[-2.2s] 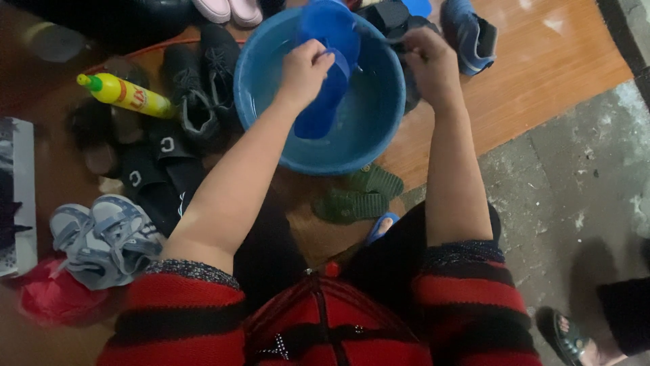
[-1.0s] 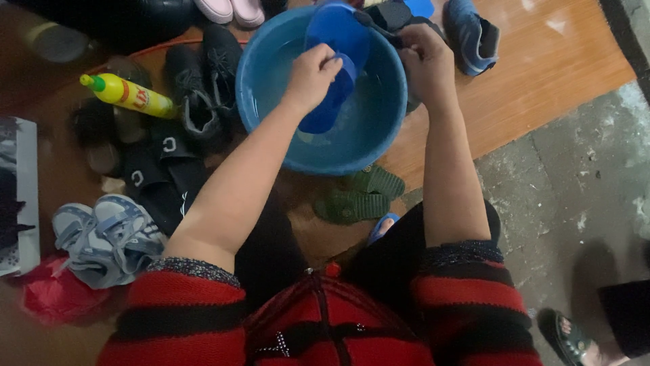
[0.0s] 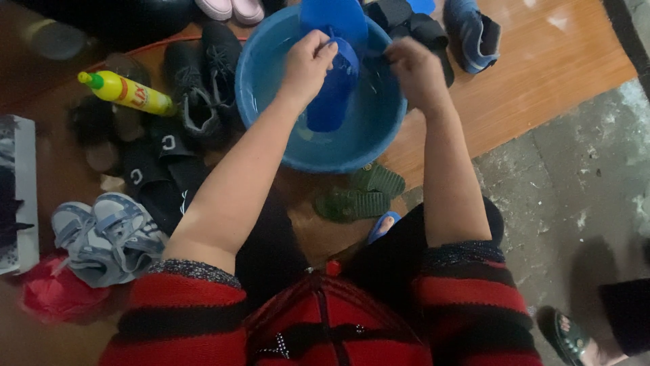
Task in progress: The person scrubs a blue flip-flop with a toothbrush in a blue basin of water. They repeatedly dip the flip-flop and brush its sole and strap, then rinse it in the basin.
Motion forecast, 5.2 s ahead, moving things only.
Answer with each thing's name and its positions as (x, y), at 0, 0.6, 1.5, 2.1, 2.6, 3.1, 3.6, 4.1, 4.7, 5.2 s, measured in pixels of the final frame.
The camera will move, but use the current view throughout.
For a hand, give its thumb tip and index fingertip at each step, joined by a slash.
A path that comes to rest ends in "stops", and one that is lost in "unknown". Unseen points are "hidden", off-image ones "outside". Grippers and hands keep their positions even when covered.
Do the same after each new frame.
blue flip-flop: (333, 61) (330, 61) (332, 59) (333, 60) (334, 59) (336, 67) (337, 55) (324, 61) (357, 73) (338, 52)
dark toothbrush: (384, 56) (386, 48) (380, 49) (392, 36) (394, 28) (379, 29) (365, 48) (319, 46) (335, 45) (310, 28)
left hand: (332, 44)/(333, 56) (328, 42)/(329, 55) (328, 41)/(330, 55) (334, 46)/(333, 58) (335, 48)/(335, 59) (341, 50)/(340, 60) (339, 45)/(336, 55) (324, 44)/(332, 61) (337, 49)/(344, 50) (311, 35)/(306, 37)
right hand: (400, 63)/(387, 51) (400, 60)/(390, 45) (398, 62)/(384, 50) (409, 49)/(397, 37) (407, 44)/(400, 28) (396, 38)/(385, 26) (373, 54)/(367, 42) (337, 75)/(335, 61) (361, 65)/(362, 47) (358, 22)/(366, 36)

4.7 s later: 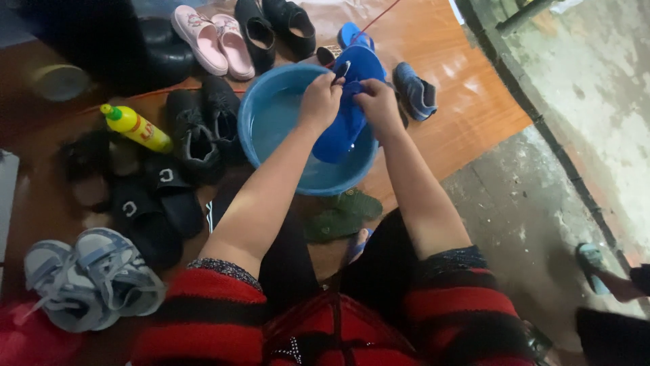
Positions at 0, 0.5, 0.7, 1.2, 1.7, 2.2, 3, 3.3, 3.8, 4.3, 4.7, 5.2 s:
blue flip-flop: (350, 104) (340, 85) (324, 86) (335, 83) (335, 82) (334, 84) (327, 90) (328, 85) (332, 98) (332, 87) (330, 86) (333, 81)
dark toothbrush: (336, 81) (320, 68) (306, 59) (302, 79) (308, 91) (308, 89) (301, 75) (300, 82) (304, 94) (305, 91) (304, 73) (304, 76)
left hand: (339, 83)/(341, 86) (321, 73)/(317, 74) (307, 66)/(307, 54) (304, 82)/(302, 68) (309, 89)/(307, 96) (306, 90)/(306, 96) (305, 74)/(303, 76) (298, 89)/(296, 95) (302, 95)/(301, 100) (305, 99)/(305, 101) (304, 75)/(302, 77) (306, 75)/(303, 76)
right hand: (353, 98)/(353, 85) (354, 66)/(361, 74) (338, 67)/(349, 76) (347, 61)/(351, 68) (348, 58)/(355, 68) (348, 60)/(352, 69) (334, 67)/(338, 79) (339, 65)/(343, 75) (333, 70)/(343, 80) (340, 64)/(343, 74) (338, 63)/(345, 77) (344, 60)/(345, 73)

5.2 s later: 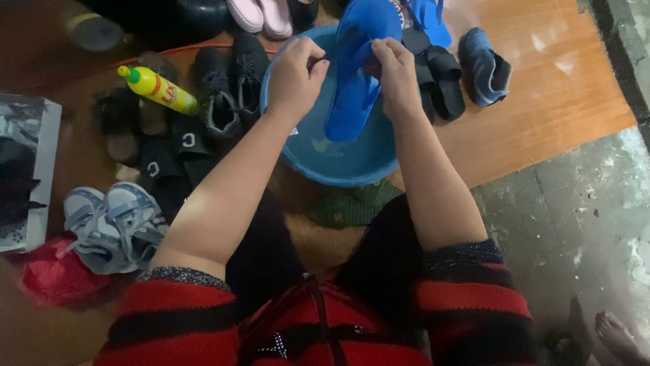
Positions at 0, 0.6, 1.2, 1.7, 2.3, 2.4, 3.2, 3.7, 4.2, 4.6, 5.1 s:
blue flip-flop: (359, 69) (366, 64) (358, 55) (340, 94) (330, 91) (332, 91) (343, 85) (341, 79) (342, 68) (341, 58) (342, 56)
dark toothbrush: (323, 59) (328, 55) (370, 70) (361, 82) (369, 64) (371, 58) (388, 50) (395, 49) (387, 61) (377, 76) (387, 68)
left hand: (326, 58)/(322, 59) (324, 65)/(327, 57) (354, 77)/(353, 70) (342, 82)/(336, 85) (336, 72)/(329, 66) (338, 74)/(332, 66) (347, 67)/(348, 72) (341, 62)/(342, 65) (334, 49)/(338, 51) (327, 39)/(333, 41) (323, 37)/(332, 34)
right hand: (376, 43)/(375, 60) (369, 48)/(366, 57) (360, 54)/(360, 68) (353, 76)/(338, 69) (383, 66)/(369, 57) (388, 59)/(369, 51) (403, 52)/(393, 49) (406, 57)/(397, 51) (397, 73)/(387, 64) (393, 80)/(378, 74) (400, 75)/(389, 67)

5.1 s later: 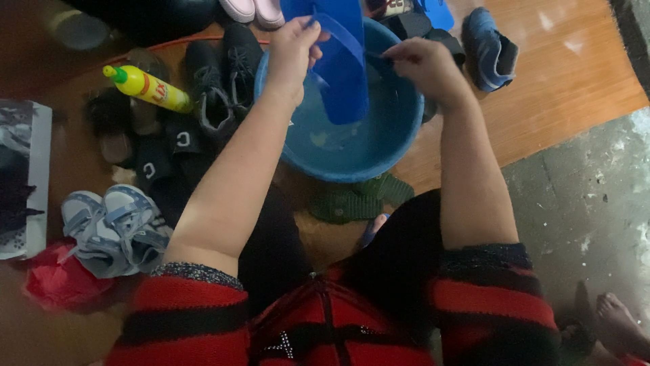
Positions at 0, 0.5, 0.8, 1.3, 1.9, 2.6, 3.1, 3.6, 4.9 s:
blue flip-flop: (335, 47) (326, 52) (338, 57) (340, 50) (343, 48) (336, 37) (335, 36) (349, 46) (326, 33)
dark toothbrush: (384, 57) (383, 66) (377, 47) (378, 41) (369, 51) (374, 93) (379, 94) (387, 66) (370, 94)
left hand: (314, 26)/(324, 22) (311, 22)/(319, 30) (327, 27)/(327, 43) (329, 24)/outside (321, 19)/(335, 13) (304, 12)/(321, 7) (301, 7)/(323, 13) (317, 17)/(343, 22) outside
right hand: (398, 65)/(387, 56) (402, 74)/(390, 62) (390, 50)/(381, 48) (389, 45)/(381, 40) (378, 53)/(370, 48) (388, 88)/(376, 87) (394, 93)/(381, 91) (399, 75)/(390, 66) (384, 93)/(374, 90)

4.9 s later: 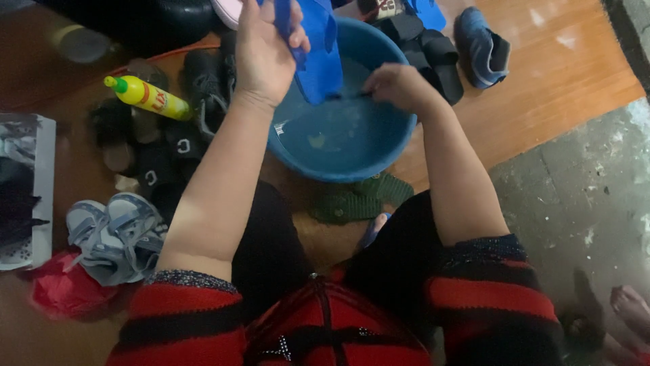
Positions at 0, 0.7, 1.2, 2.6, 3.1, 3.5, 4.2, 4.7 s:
blue flip-flop: (314, 37) (326, 49) (314, 39) (331, 50) (337, 60) (342, 58) (338, 50) (323, 43)
dark toothbrush: (362, 96) (358, 89) (376, 66) (382, 64) (378, 73) (370, 82) (364, 53) (360, 62)
left hand: (247, 1)/outside (286, 16)/(305, 29) (277, 9)/(309, 27) (296, 11)/(311, 30) (307, 22)/(333, 19) (321, 27)/(348, 28) (302, 15)/(329, 10) (278, 8)/(297, 39)
right hand: (375, 94)/(366, 92) (369, 89)/(362, 86) (387, 77)/(378, 66) (393, 69)/(386, 62) (393, 74)/(381, 69) (383, 79)/(372, 80) (378, 59)/(367, 49) (369, 64)/(361, 57)

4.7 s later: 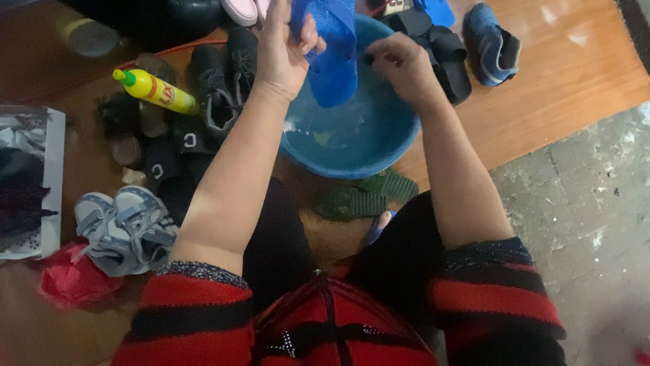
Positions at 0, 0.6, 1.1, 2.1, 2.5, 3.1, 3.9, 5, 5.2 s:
dark toothbrush: (368, 57) (368, 47) (366, 51) (361, 71) (365, 111) (362, 146) (379, 78) (369, 90) (377, 52)
left hand: (285, 1)/(304, 32) (286, 1)/(311, 21) outside/(307, 31) outside/(309, 12) (273, 1)/(301, 19) (287, 5)/(312, 28) (295, 4)/(324, 6) (280, 1)/(308, 11) (287, 2)/(311, 27)
right hand: (377, 60)/(368, 52) (381, 53)/(372, 47) (376, 61)/(368, 50) (373, 70)/(363, 68) (371, 104)/(364, 111) (359, 138)/(365, 148) (401, 83)/(381, 75) (393, 85)/(373, 81) (396, 65)/(381, 51)

